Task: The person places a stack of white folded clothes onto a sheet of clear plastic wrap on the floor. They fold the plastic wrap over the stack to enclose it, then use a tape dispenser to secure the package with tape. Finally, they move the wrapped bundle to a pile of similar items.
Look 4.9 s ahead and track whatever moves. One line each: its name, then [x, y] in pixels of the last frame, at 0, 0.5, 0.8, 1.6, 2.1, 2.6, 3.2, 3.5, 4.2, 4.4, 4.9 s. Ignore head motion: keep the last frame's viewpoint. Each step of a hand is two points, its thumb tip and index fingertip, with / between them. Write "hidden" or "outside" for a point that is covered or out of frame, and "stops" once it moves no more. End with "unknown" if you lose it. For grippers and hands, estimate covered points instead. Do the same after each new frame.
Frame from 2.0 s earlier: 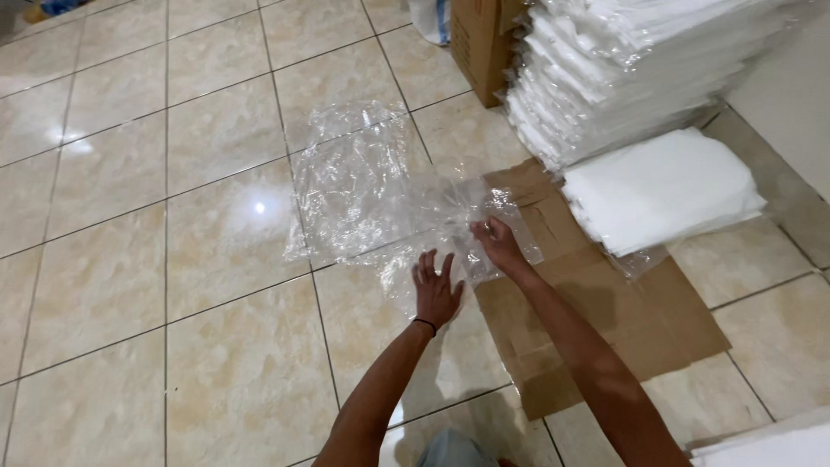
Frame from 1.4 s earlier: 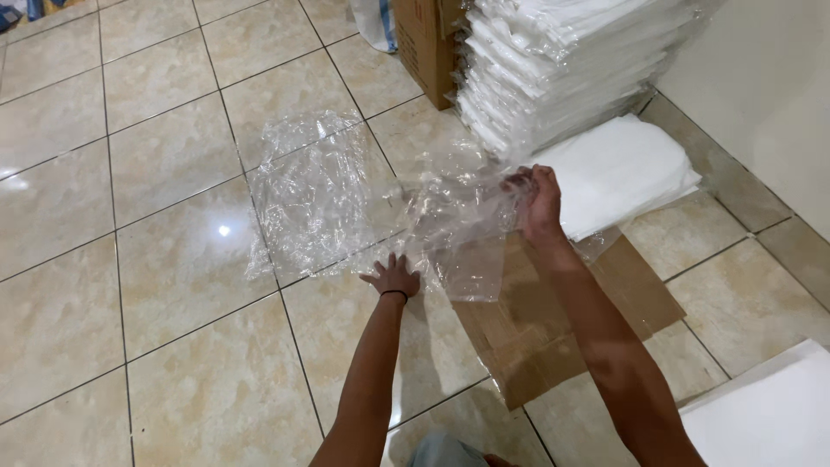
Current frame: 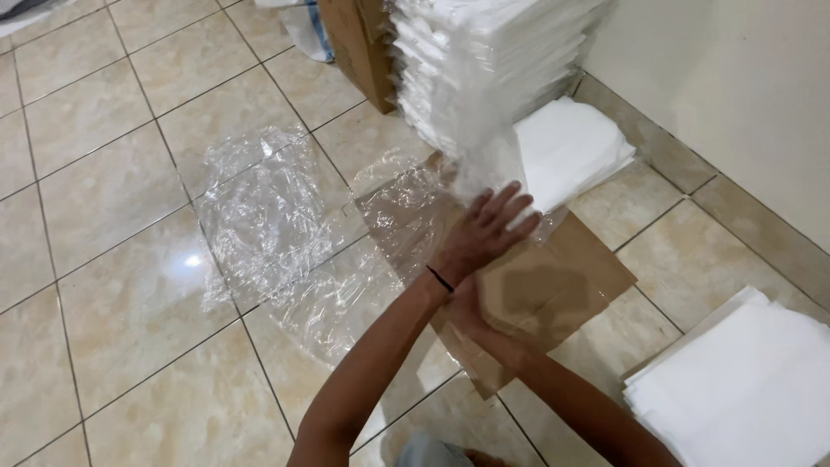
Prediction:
smooth clear plastic bag: [485, 156] [621, 202] [716, 257] outside outside [787, 378] [707, 326] [712, 318] [727, 304] [733, 309] [739, 326]
crinkled clear plastic bag: [415, 214] [461, 243] [484, 252] [527, 266] [502, 257] [486, 242] [472, 240] stops
left hand: [530, 229]/[543, 213] [566, 313]/[570, 303] [519, 289]/[518, 261] [572, 312]/[568, 288] [552, 296]/[540, 275] [510, 251]/[517, 245] [568, 277]/[581, 267] [571, 274]/[584, 251] [568, 232]/[626, 257] [655, 293]/[666, 269] [685, 285]/[687, 281]
right hand: [419, 306]/[416, 308] [615, 250]/[600, 242] [698, 289]/[676, 280] outside/[810, 382] outside [805, 388]/[778, 369] [722, 348]/[729, 348] [774, 346]/[776, 345] [774, 332]/[760, 338] [786, 329]/[767, 340] outside

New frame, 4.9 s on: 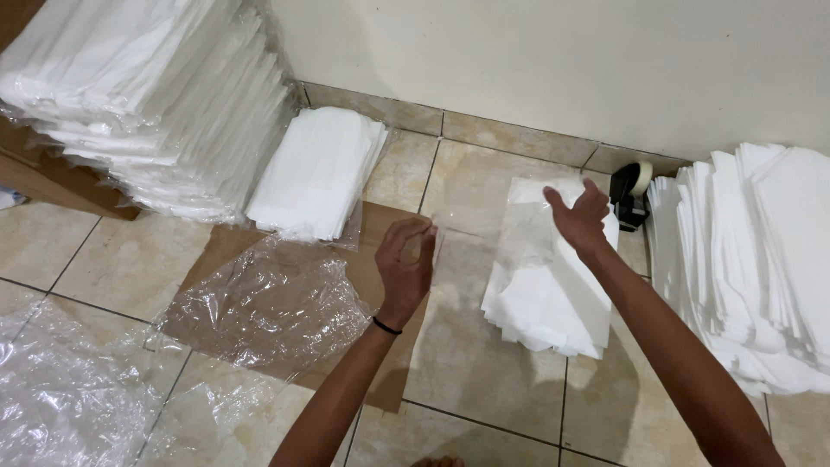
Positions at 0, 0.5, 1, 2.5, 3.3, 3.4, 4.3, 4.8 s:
smooth clear plastic bag: [495, 227] [490, 232] [482, 240] [482, 241] [471, 241] [472, 241] [483, 230] [487, 218]
left hand: [435, 228]/[432, 224] [465, 242]/[464, 240] [460, 247]/[473, 245] [465, 249]/[493, 248] [463, 269]/[467, 262] [476, 254]/[477, 255] [495, 239]/[450, 212] [480, 232]/[478, 234]
right hand: [547, 188]/[588, 183] [477, 249]/[467, 241] [524, 236]/[495, 241] [501, 246]/[501, 243] [499, 226]/[503, 229] [507, 216]/[510, 220] [508, 224]/[506, 217] [506, 221]/[496, 214]

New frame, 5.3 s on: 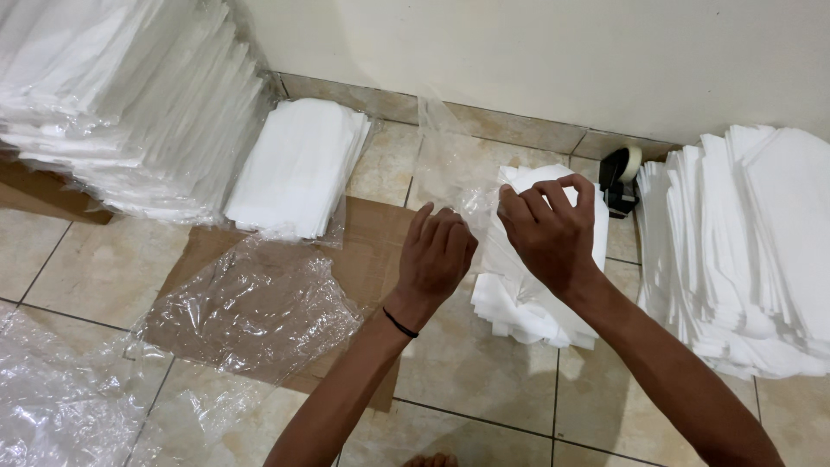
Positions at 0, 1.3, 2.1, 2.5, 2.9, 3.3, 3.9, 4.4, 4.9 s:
smooth clear plastic bag: [467, 214] [466, 213] [465, 209] [469, 209] [474, 209] [479, 222] [471, 227] [471, 227] [480, 230]
left hand: [467, 227]/[462, 236] [457, 205]/[468, 184] [476, 209]/[472, 199] [476, 205]/[470, 194] [468, 190]/[469, 180] [461, 207]/[472, 192] [464, 210]/[464, 209] [463, 216]/[469, 212] [468, 196]/[464, 217]
right hand: [507, 192]/[507, 197] [501, 176]/[501, 178] [489, 195]/[483, 184] [493, 192]/[489, 179] [496, 180]/[496, 168] [492, 196]/[488, 197] [487, 222]/[490, 219] [482, 212]/[482, 213] [513, 180]/[508, 186]

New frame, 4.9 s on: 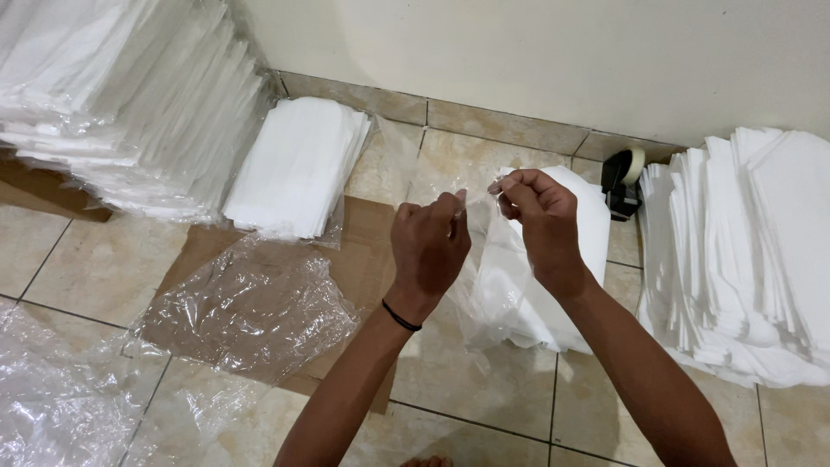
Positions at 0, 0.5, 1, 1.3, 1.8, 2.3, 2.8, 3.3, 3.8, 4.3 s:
smooth clear plastic bag: [473, 233] [475, 232] [484, 228] [495, 230] [503, 240] [507, 233] [515, 241] [478, 284] [474, 302] [483, 320]
left hand: [461, 199]/[458, 220] [484, 216]/[481, 204] [453, 207]/[456, 201] [444, 205]/[444, 201] [438, 200]/[418, 187] [463, 241]/[407, 185] [456, 203]/[445, 207] [481, 226]/[468, 204] [474, 234]/[496, 223] [488, 227]/[494, 214]
right hand: [507, 182]/[503, 189] [508, 189]/[505, 195] [568, 158]/[561, 167] [570, 162]/[566, 166] [586, 162]/[572, 166] [599, 156]/[584, 166] [680, 162]/[602, 157] [495, 236]/[496, 212] [518, 234]/[495, 235] [524, 266]/[490, 248]

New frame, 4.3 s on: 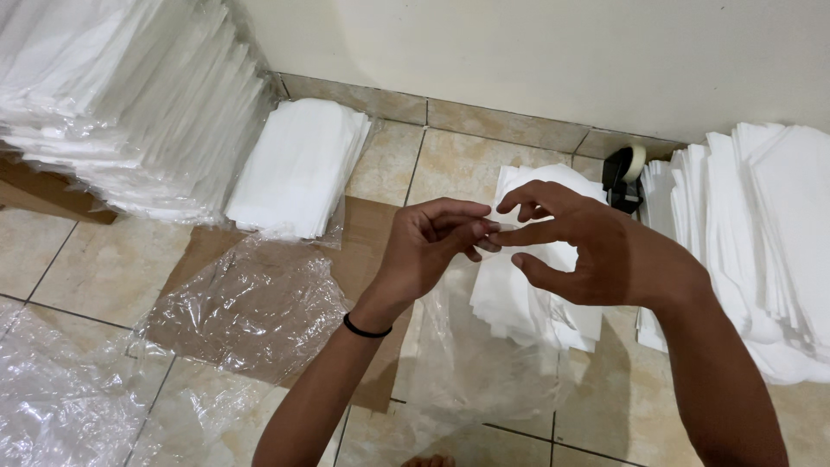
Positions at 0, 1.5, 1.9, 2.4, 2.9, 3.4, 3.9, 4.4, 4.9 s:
smooth clear plastic bag: [480, 318] [470, 248] [472, 239] [472, 238] [458, 234] [464, 234] [453, 227] [471, 203] [408, 155]
left hand: [484, 226]/[491, 213] [485, 261]/[478, 255] [472, 263]/[499, 247] [483, 269]/[492, 252] [478, 264]/[490, 256] [499, 272]/[488, 263] [476, 248]/[488, 259] [443, 231]/[430, 202] [425, 227]/[430, 206]
right hand: [521, 264]/[487, 246] [502, 251]/[503, 248] [512, 243]/[533, 224] [509, 258]/[512, 260] [509, 252]/[512, 250] [510, 245]/[507, 259] [505, 244]/[506, 251] [537, 199]/[533, 208] [502, 203]/[498, 174]

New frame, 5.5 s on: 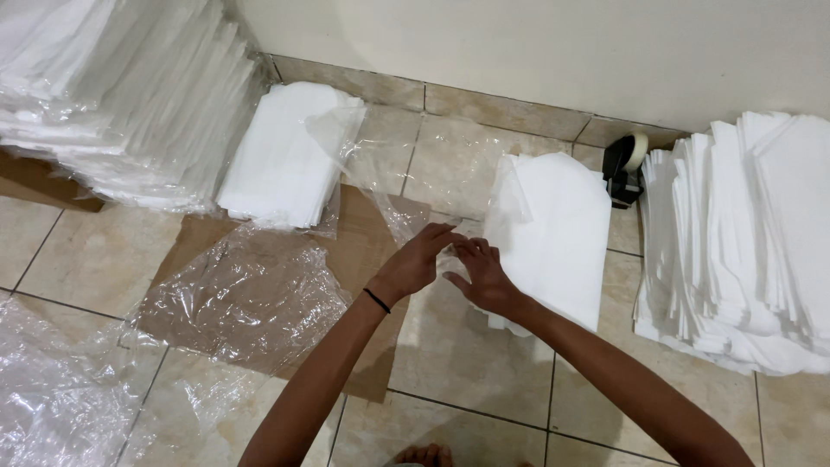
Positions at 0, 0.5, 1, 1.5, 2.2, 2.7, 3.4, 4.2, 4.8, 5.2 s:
smooth clear plastic bag: [434, 182] [428, 189] [440, 190] [445, 192] [445, 190] [445, 188] [452, 196] [454, 195] [474, 201] [480, 202]
left hand: [435, 250]/[464, 243] [450, 256]/[445, 257] [447, 255]/[441, 261] [449, 260]/[447, 256] [441, 270]/[443, 259] [449, 261]/[454, 246] [463, 264]/[462, 262] [461, 266]/[456, 267] [454, 256]/[452, 264] [458, 257]/[461, 260]
right hand: [446, 275]/[447, 254] [449, 269]/[455, 267] [458, 261]/[458, 265] [464, 271]/[468, 273] [457, 275]/[462, 266] [457, 270]/[457, 273] [466, 276]/[471, 282] [464, 284]/[474, 286] [468, 271]/[481, 271] [477, 255]/[491, 256]

